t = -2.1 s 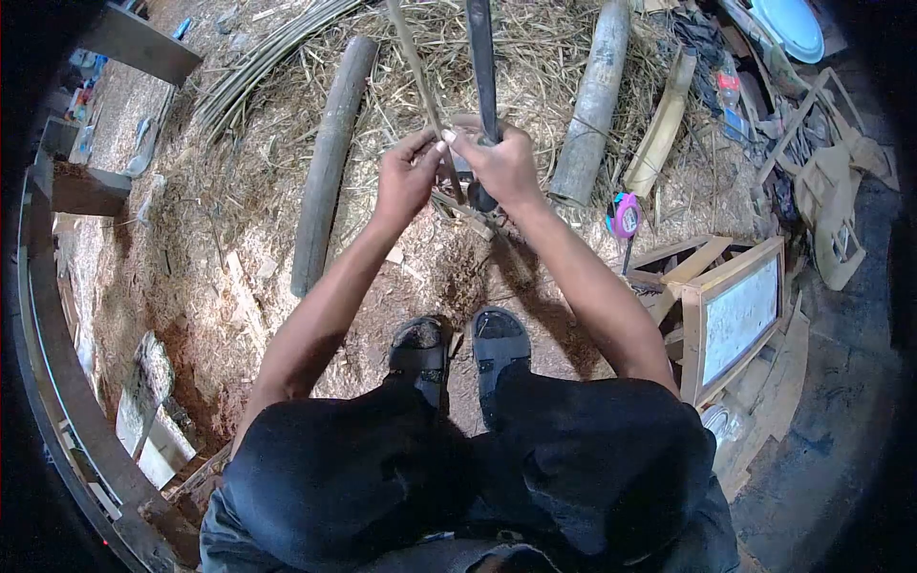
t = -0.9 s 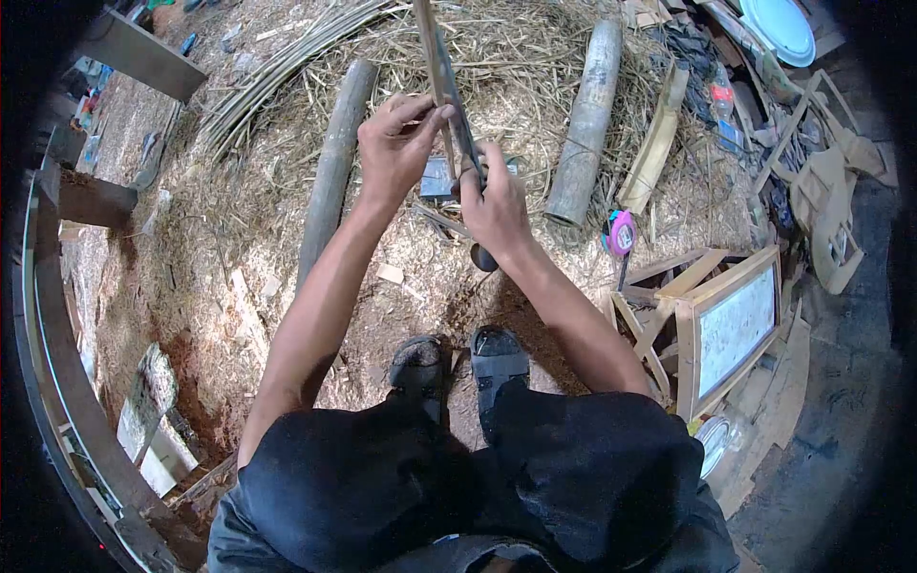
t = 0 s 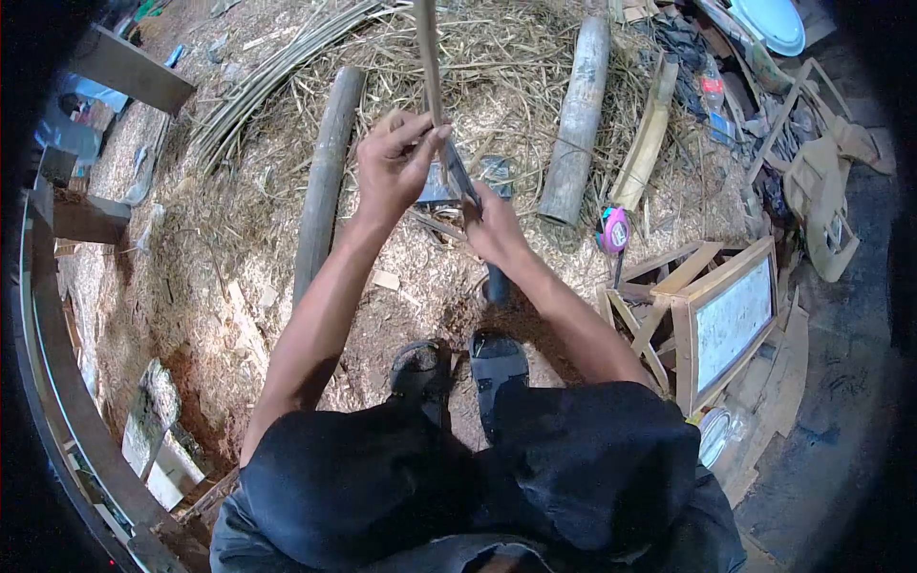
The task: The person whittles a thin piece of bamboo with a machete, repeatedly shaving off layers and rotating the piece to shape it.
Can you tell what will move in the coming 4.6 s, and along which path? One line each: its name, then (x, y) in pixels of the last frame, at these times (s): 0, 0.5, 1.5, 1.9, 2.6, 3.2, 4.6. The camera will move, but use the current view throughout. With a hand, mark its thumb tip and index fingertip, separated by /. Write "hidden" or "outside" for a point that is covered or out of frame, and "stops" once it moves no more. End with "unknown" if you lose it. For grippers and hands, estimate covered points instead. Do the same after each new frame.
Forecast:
thin bamboo strip: (433, 89) (420, 100) (392, 107) (406, 101) (425, 111) (318, 206) (404, 234)
black-handled machete: (463, 179) (459, 197) (453, 180) (458, 187) (461, 199) (495, 160) (420, 165)
left hand: (443, 132)/(442, 115) (434, 126)/(435, 113) (419, 141)/(421, 128) (427, 139)/(425, 129) (439, 149)/(437, 134) (358, 188)/(360, 183) (403, 211)/(416, 190)
right hand: (463, 202)/(460, 193) (468, 217)/(464, 231) (459, 216)/(461, 202) (466, 216)/(467, 217) (472, 223)/(466, 229) (474, 166)/(474, 182) (475, 204)/(491, 199)

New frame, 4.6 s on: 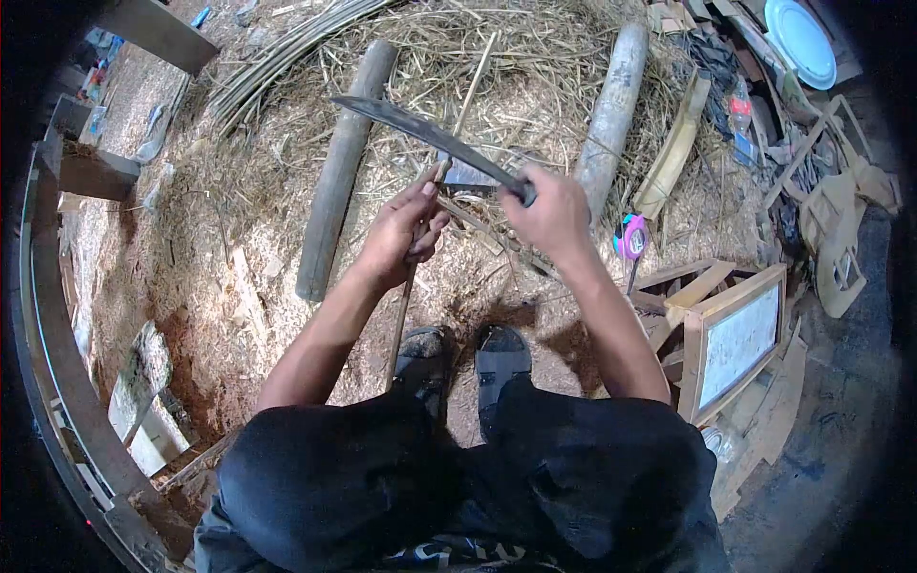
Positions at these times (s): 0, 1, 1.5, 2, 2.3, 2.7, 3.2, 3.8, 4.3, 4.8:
thin bamboo strip: (427, 215) (444, 206) (446, 212) (437, 207) (440, 212) (434, 212) (434, 223) (445, 221) (438, 232) (433, 233)
black-handled machete: (451, 146) (470, 138) (505, 103) (486, 96) (436, 191) (447, 169) (438, 197) (480, 143) (508, 99) (524, 100)
left hand: (430, 191)/(444, 172) (445, 207)/(457, 182) (449, 213)/(460, 185) (435, 198)/(451, 180) (440, 192)/(454, 190) (440, 201)/(450, 179) (440, 204)/(449, 182) (447, 222)/(457, 193) (442, 222)/(453, 199) (442, 216)/(451, 190)
right hand: (504, 193)/(520, 189) (513, 155)/(524, 156) (538, 129)/(547, 126) (530, 137)/(544, 142) (498, 199)/(504, 200) (508, 179)/(518, 185) (501, 187)/(513, 192) (536, 157)/(546, 165) (547, 136)/(557, 145) (558, 129)/(568, 130)

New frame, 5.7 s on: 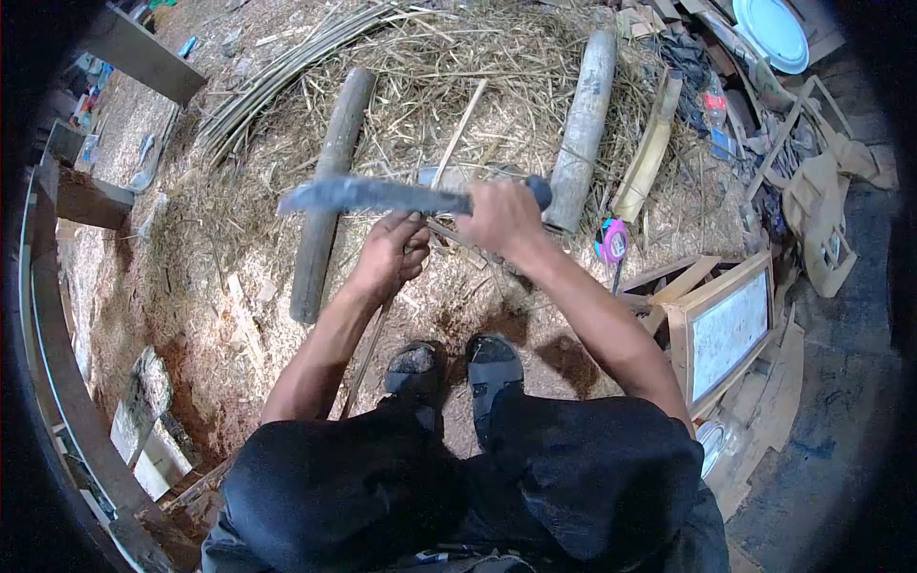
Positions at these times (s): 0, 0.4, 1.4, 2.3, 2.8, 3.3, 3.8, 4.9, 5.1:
thin bamboo strip: (411, 236) (416, 239) (406, 250) (408, 236) (416, 246) (412, 252) (415, 254) (444, 23) (440, 19)
black-handled machete: (423, 199) (442, 180) (502, 120) (444, 174) (486, 131) (472, 154) (488, 134) (512, 52) (489, 50)
left hand: (418, 218)/(430, 201) (418, 225)/(425, 200) (410, 244)/(422, 219) (414, 223)/(421, 200) (419, 239)/(428, 216) (419, 243)/(427, 220) (419, 249)/(428, 223) (452, 58)/(456, 39) (455, 56)/(456, 37)
right hand: (469, 208)/(479, 204) (488, 192)/(496, 195) (523, 161)/(531, 167) (490, 194)/(498, 193) (524, 162)/(528, 167) (509, 169)/(517, 172) (535, 152)/(543, 156) (460, 114)/(462, 106) (451, 107)/(452, 106)

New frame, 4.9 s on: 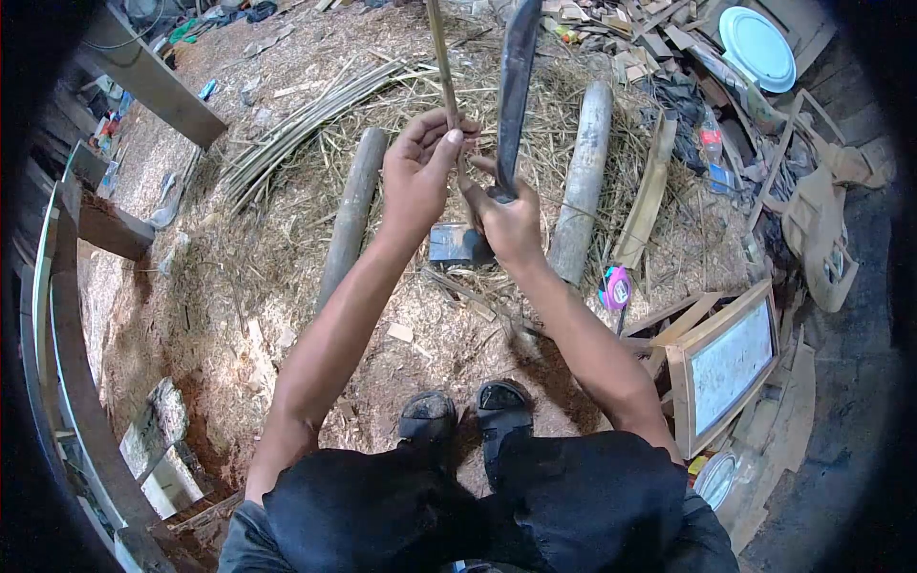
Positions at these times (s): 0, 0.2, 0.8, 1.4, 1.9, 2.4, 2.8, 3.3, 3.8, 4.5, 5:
thin bamboo strip: (449, 97) (445, 94) (455, 78) (475, 121) (469, 105) (463, 88) (456, 95) (470, 106) (468, 109) (442, 121) (404, 143)
black-handled machete: (510, 122) (490, 119) (489, 133) (510, 158) (505, 167) (496, 216) (497, 179) (500, 190) (499, 186) (484, 212) (481, 231)
left hand: (456, 134)/(459, 114) (459, 132)/(459, 113) (442, 29)/(449, 10) (476, 60)/(474, 29) (472, 67)/(467, 35) (472, 65)/(468, 33) (458, 69)/(450, 34) (473, 68)/(469, 36) (462, 64)/(464, 32) (419, 68)/(428, 47) (377, 149)/(421, 188)
right hand: (466, 182)/(468, 174) (458, 175)/(459, 174) (475, 177)/(487, 156) (499, 212)/(505, 187) (502, 222)/(510, 211) (494, 240)/(496, 236) (496, 235)/(498, 226) (503, 234)/(507, 231) (495, 235)/(494, 232) (488, 260)/(488, 260) (487, 285)/(493, 285)

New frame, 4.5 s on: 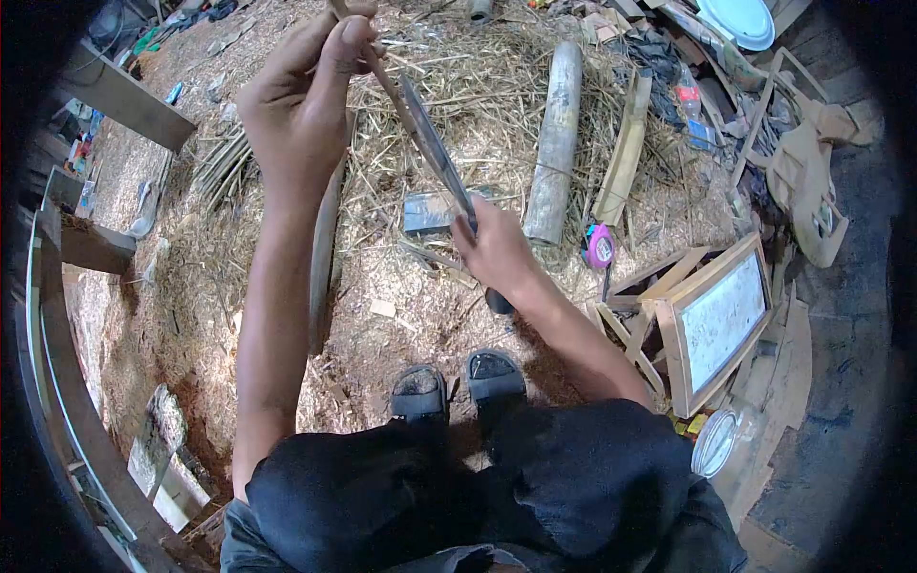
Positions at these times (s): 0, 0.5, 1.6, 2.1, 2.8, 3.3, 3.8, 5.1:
thin bamboo strip: (384, 79) (348, 105) (347, 110) (339, 110) (361, 152) (344, 132) (352, 115) (348, 86)
black-handled machete: (450, 175) (449, 194) (441, 187) (471, 216) (432, 180) (447, 193) (464, 200) (429, 166)
left hand: (355, 30)/(365, 9) (317, 114)/(372, 151) (295, 105)/(362, 144) (285, 108)/(355, 143) (327, 157)/(382, 183) (287, 136)/(361, 164) (312, 121)/(383, 158) (342, 85)/(378, 127)
right hand: (458, 223)/(459, 223) (460, 249)/(466, 249) (458, 239)/(463, 236) (473, 258)/(479, 264) (454, 240)/(457, 229) (459, 237)/(460, 231) (463, 257)/(476, 262) (447, 232)/(455, 237)

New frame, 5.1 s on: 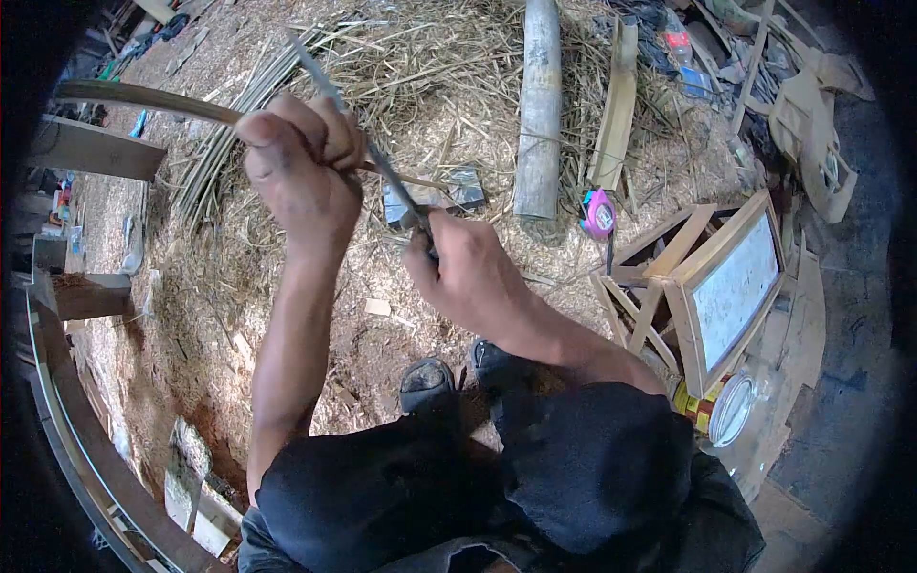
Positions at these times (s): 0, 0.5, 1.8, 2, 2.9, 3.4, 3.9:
thin bamboo strip: (246, 122) (250, 122) (360, 117) (377, 124) (374, 128) (370, 126) (230, 221)
black-handled machete: (387, 169) (448, 196) (455, 208) (441, 171) (446, 170) (443, 193) (413, 161)
left hand: (228, 133)/(303, 153) (238, 143)/(315, 160) (299, 28)/(336, 62) (295, 23)/(344, 51) (320, 21)/(351, 59) (305, 18)/(335, 44) (171, 245)/(201, 224)
right hand: (419, 243)/(430, 244) (452, 238)/(456, 248) (451, 233)/(461, 250) (432, 206)/(447, 228) (436, 200)/(434, 214) (444, 228)/(445, 237) (392, 167)/(401, 196)

